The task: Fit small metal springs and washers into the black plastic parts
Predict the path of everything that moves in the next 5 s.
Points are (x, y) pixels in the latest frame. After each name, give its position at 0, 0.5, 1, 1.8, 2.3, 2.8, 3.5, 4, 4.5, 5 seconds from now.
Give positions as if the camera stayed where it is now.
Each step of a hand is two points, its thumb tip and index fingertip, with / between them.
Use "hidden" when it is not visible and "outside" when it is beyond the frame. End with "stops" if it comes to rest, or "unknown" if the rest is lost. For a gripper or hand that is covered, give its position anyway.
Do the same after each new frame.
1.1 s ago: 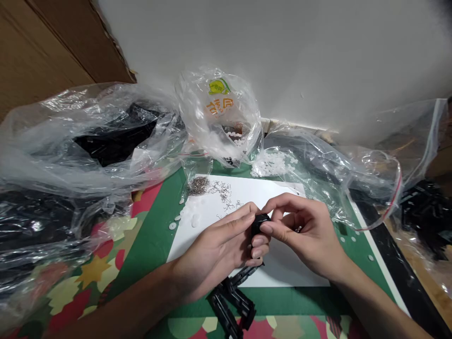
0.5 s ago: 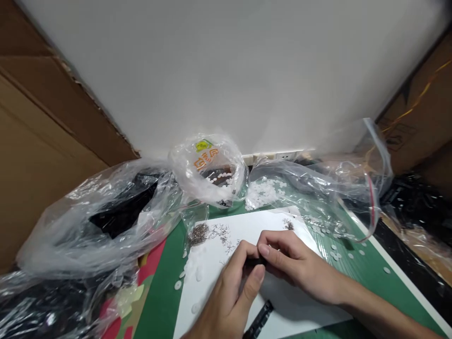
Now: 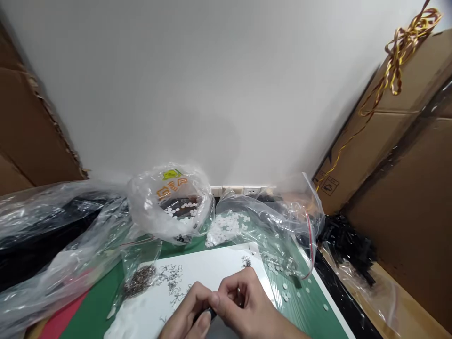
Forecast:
black plastic part: (210, 312) (212, 316) (207, 311) (219, 311) (211, 307) (206, 308) (201, 306) (202, 311) (205, 315) (202, 317)
right hand: (209, 294)/(218, 309) (209, 294)/(222, 316) (207, 298)/(217, 321) (259, 262)/(263, 269) (261, 257)/(257, 265) (267, 257)/(253, 253) (251, 245)/(247, 249) (250, 245)/(251, 252) (246, 248)/(247, 249) (246, 246)/(248, 252)

